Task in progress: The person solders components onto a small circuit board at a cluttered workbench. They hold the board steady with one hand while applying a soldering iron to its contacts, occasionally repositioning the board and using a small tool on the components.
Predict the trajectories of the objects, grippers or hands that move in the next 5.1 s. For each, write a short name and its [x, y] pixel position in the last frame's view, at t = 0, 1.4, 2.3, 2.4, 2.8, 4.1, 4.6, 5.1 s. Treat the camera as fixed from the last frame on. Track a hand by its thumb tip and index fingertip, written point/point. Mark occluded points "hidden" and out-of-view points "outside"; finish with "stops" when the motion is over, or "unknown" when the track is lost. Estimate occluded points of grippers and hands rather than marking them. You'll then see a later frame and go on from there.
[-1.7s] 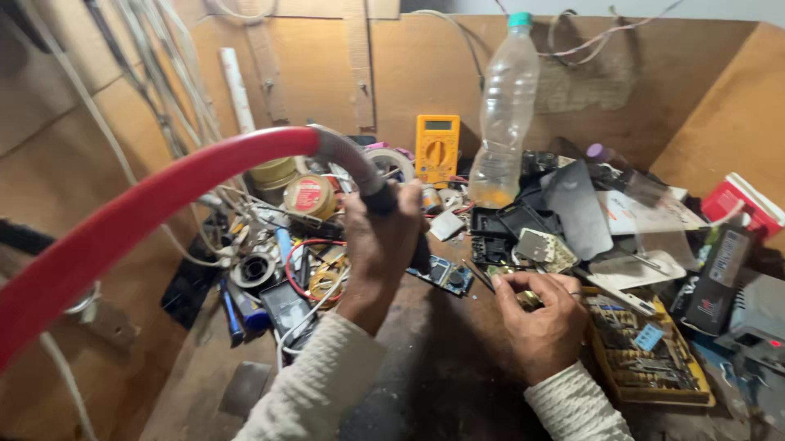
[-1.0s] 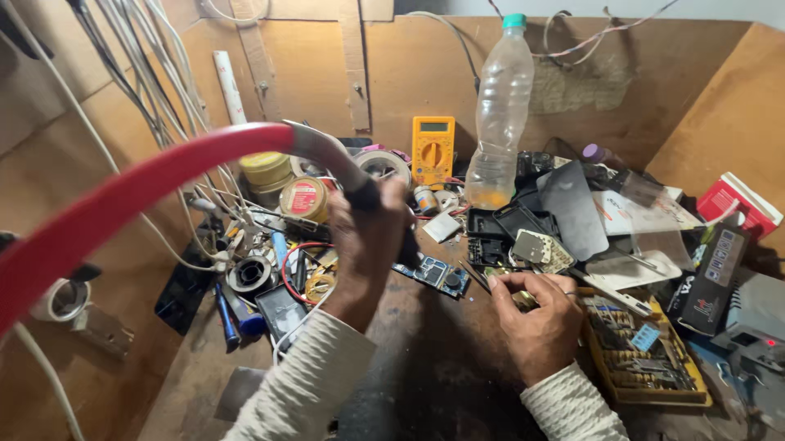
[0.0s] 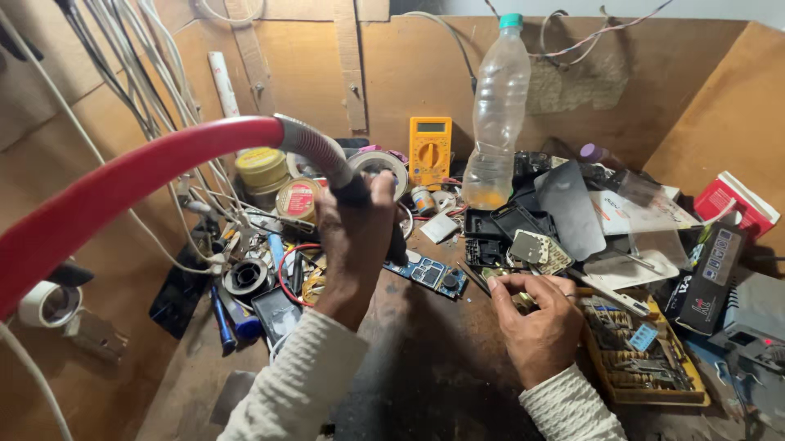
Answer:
hot air gun with black handle and red hose: [352, 191] [356, 191] [372, 202] [358, 198] [360, 194] [362, 208] [366, 202] [349, 197]
left hand: [391, 176]/[396, 199] [393, 180]/[401, 205] [402, 184]/[406, 211] [390, 184]/[398, 207] [391, 174]/[395, 199] [395, 184]/[401, 211] [393, 181]/[395, 204] [387, 181]/[393, 205]

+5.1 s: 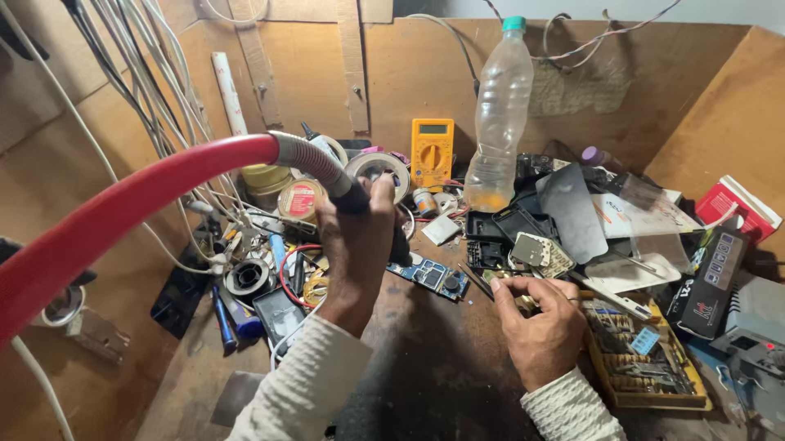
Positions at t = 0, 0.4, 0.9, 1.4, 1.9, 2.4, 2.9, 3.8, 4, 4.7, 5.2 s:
hot air gun with black handle and red hose: [351, 198] [352, 199] [370, 211] [373, 203] [355, 200] [352, 203] [373, 204] [353, 197] [379, 203] [363, 207] [371, 200]
left hand: [389, 182]/[395, 207] [390, 180]/[394, 205] [399, 190]/[409, 212] [404, 186]/[408, 210] [390, 177]/[396, 201] [391, 184]/[399, 211] [402, 187]/[408, 210] [393, 181]/[402, 206] [412, 184]/[415, 214] [399, 187]/[407, 210] [399, 185]/[403, 212]

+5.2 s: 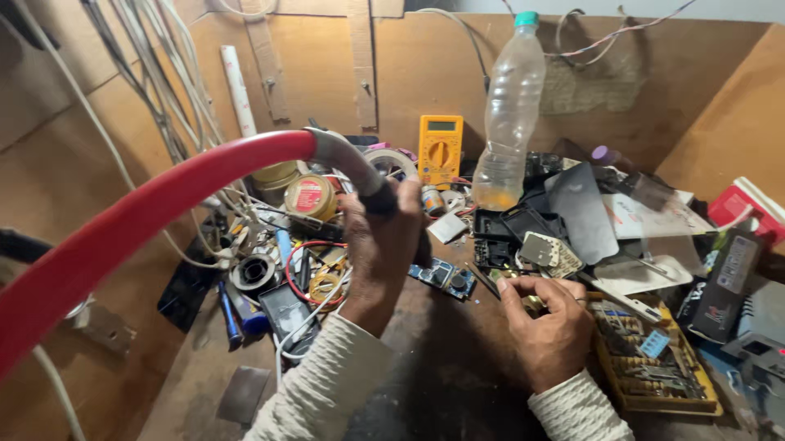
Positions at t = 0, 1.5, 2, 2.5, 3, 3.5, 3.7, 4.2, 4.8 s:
hot air gun with black handle and red hose: [379, 197] [373, 195] [344, 181] [371, 201] [367, 192] [368, 199] [365, 190] [354, 199] [360, 192]
left hand: [407, 182]/[411, 209] [406, 176]/[411, 201] [390, 168]/[399, 184] [408, 181]/[414, 205] [398, 173]/[400, 194] [403, 178]/[411, 203] [392, 170]/[393, 183] [392, 178]/[396, 197] [393, 175]/[396, 192]

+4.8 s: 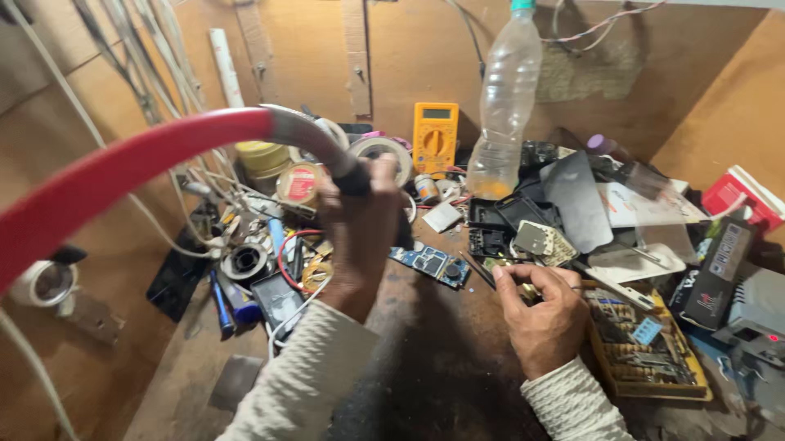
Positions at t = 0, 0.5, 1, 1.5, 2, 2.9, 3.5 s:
hot air gun with black handle and red hose: [353, 180] [355, 192] [373, 195] [347, 185] [356, 193] [349, 184] [364, 190]
left hand: [387, 163]/[390, 180] [391, 170]/[394, 187] [397, 171]/[395, 192] [383, 167]/[387, 190] [391, 168]/[393, 190] [380, 163]/[392, 186] [399, 177]/[404, 201]

